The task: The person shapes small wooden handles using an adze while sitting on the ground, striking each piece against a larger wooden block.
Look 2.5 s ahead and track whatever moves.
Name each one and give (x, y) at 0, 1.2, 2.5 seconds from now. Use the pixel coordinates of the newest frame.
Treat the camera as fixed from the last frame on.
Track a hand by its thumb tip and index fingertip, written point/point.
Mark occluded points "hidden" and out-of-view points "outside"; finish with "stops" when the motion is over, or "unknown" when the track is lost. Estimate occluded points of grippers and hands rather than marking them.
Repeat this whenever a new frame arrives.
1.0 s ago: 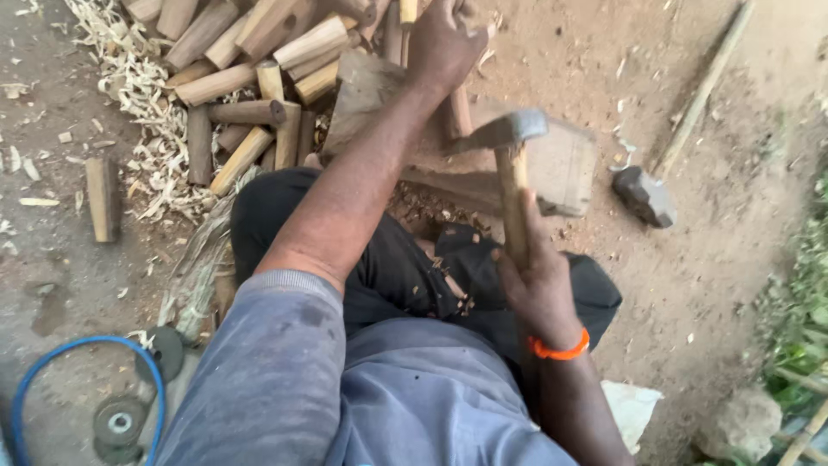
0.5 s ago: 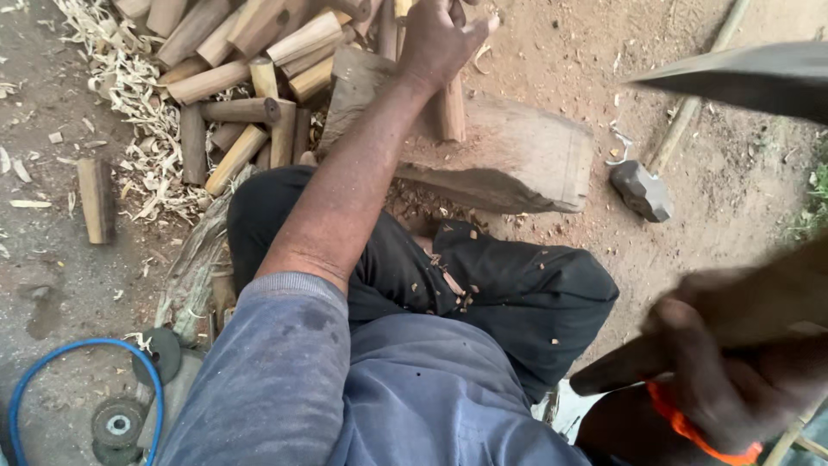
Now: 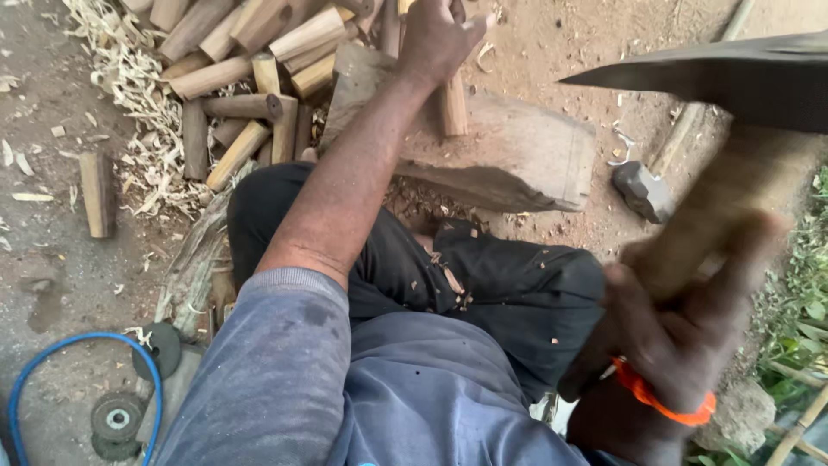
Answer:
adze with steel head and wooden handle: (724, 181) (600, 175) (578, 161)
left hand: (484, 19)/(466, 4) (466, 29)/(456, 4) (451, 117)/(454, 79)
right hand: (594, 276)/(684, 221) (543, 270)/(619, 203) (545, 217)/(605, 160)

